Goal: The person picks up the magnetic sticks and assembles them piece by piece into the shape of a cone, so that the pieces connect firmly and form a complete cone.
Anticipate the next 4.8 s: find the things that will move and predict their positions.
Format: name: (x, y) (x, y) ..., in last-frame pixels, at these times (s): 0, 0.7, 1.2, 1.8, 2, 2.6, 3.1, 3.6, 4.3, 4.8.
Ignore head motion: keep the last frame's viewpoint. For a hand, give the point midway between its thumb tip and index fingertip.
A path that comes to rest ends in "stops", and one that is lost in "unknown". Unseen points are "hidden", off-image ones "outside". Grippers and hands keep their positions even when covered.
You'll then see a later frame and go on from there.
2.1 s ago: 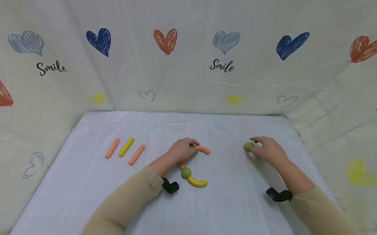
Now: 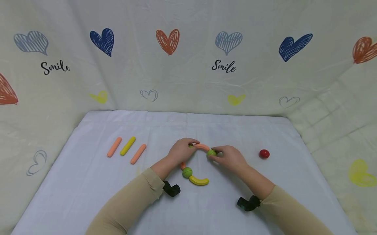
green magnetic ball: (211, 154) (210, 152) (206, 149) stops
green magnetic ball: (191, 145) (189, 153) (189, 159) (188, 162) stops
green magnetic ball: (187, 172) (190, 175) (199, 179) (204, 180) (203, 180) (204, 180) (204, 180) (205, 180) (208, 172) (209, 170)
curved peach magnetic stick: (202, 147) (200, 147) (195, 148) stops
curved peach magnetic stick: (183, 165) (184, 167) (187, 172) (191, 176) (190, 175) (191, 175) (191, 175) (191, 176) (195, 173) (196, 172)
curved yellow magnetic stick: (199, 181) (203, 182) (213, 180) (217, 178) (217, 178) (216, 178) (216, 178) (216, 177) (217, 165) (216, 162)
left hand: (203, 146) (202, 147) (197, 151) (195, 153) (196, 151) (200, 149) stops
right hand: (215, 155) (214, 153) (210, 150) (207, 149) (209, 150) (222, 163) (222, 178) (222, 179) (222, 167) (221, 161)

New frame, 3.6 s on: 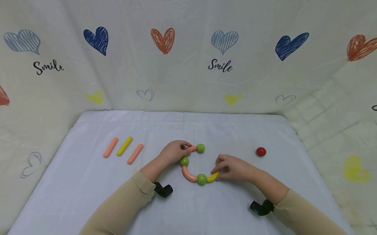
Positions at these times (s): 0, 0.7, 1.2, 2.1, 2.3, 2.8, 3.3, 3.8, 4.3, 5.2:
green magnetic ball: (184, 161) (184, 161) (184, 161) (184, 161) (184, 161) (184, 161) (184, 161) (184, 161) (185, 162) (183, 169)
green magnetic ball: (202, 179) (206, 171) stops
curved peach magnetic stick: (191, 149) (191, 150) (191, 150) (191, 150) (191, 150) (191, 150) (191, 150) (191, 150) (191, 150) (186, 155)
curved yellow magnetic stick: (214, 176) (214, 164) (214, 161) (214, 159) (213, 159) (212, 157) (210, 156) (209, 157) (209, 156) (205, 157)
left hand: (198, 149) (197, 150) (197, 150) (198, 150) (197, 150) (197, 151) (197, 151) (197, 151) (197, 151) (191, 155)
right hand: (219, 178) (219, 166) (218, 160) (220, 158) (218, 158) (215, 156) (212, 155) (212, 155) (211, 154) (205, 154)

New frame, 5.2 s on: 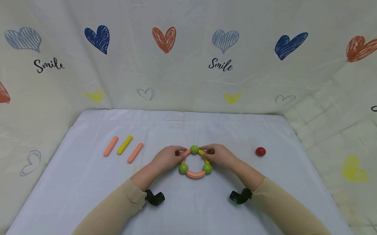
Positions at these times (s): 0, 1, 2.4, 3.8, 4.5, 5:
straight peach magnetic stick: (135, 153) (135, 153) (136, 153) (152, 149) (176, 143) (190, 140)
left hand: (191, 154) (188, 154) (144, 144) (162, 145) (184, 140) (197, 138)

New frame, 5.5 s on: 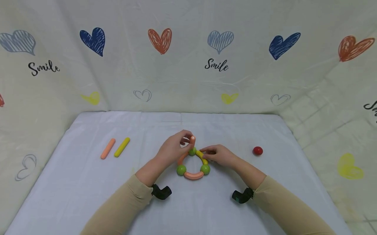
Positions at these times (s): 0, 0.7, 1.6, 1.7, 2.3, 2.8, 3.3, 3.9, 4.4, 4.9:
straight yellow magnetic stick: (122, 147) (122, 147) (122, 147) (122, 147) (122, 147) (122, 147) (125, 143) (126, 143) (127, 144) (135, 146)
left hand: (198, 142) (200, 141) (191, 139) (187, 139) (146, 139) (129, 141) (130, 141) (132, 143) (134, 143) (142, 143)

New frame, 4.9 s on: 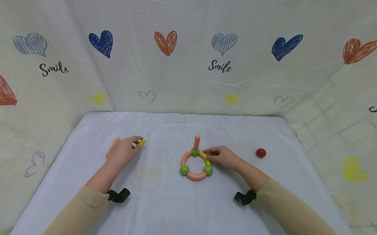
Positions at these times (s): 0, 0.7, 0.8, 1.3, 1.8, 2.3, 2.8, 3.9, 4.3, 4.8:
green magnetic ball: (184, 170) (184, 170) (184, 170) (184, 170) (184, 170) (184, 170) (184, 170) (186, 172) (184, 168) (180, 159)
green magnetic ball: (208, 170) (208, 170) (208, 170) (208, 170) (208, 170) (208, 170) (208, 170) (209, 170) (207, 172) (199, 172)
curved peach magnetic stick: (185, 157) (185, 157) (185, 157) (185, 157) (185, 157) (185, 157) (185, 157) (190, 154) (192, 153) (190, 150)
curved peach magnetic stick: (196, 177) (196, 177) (196, 177) (196, 177) (196, 177) (196, 177) (196, 177) (198, 177) (195, 177) (186, 171)
straight yellow magnetic stick: (140, 145) (167, 153) (171, 154) (185, 157) (186, 159) (186, 159) (185, 160) (187, 161) (186, 158) (182, 150)
left hand: (145, 143) (173, 149) (178, 149) (190, 154) (191, 156) (192, 156) (186, 159) (190, 173) (190, 169) (184, 158)
right hand: (210, 156) (209, 156) (209, 156) (209, 156) (209, 156) (209, 156) (209, 157) (209, 156) (210, 159) (210, 164)

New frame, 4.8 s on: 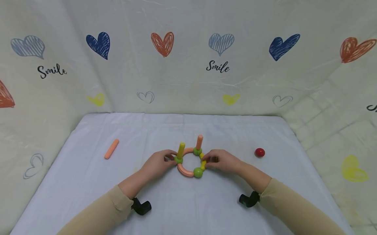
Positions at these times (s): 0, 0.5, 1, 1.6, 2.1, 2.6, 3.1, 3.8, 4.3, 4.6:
green magnetic ball: (178, 160) (177, 154) (177, 150) stops
green magnetic ball: (198, 172) (190, 171) (186, 168) stops
curved peach magnetic stick: (184, 172) (179, 166) (176, 162) stops
curved yellow magnetic stick: (204, 161) (200, 163) (196, 164) stops
straight yellow magnetic stick: (181, 150) (179, 144) (179, 141) stops
straight peach magnetic stick: (111, 149) (111, 149) (111, 149) (111, 149) (111, 149) (111, 149) (113, 148) (117, 144) (123, 146) (130, 148)
left hand: (183, 159) (179, 153) (179, 149) (165, 145) (136, 140) (120, 139) (119, 142) (124, 141) (131, 138) (136, 142)

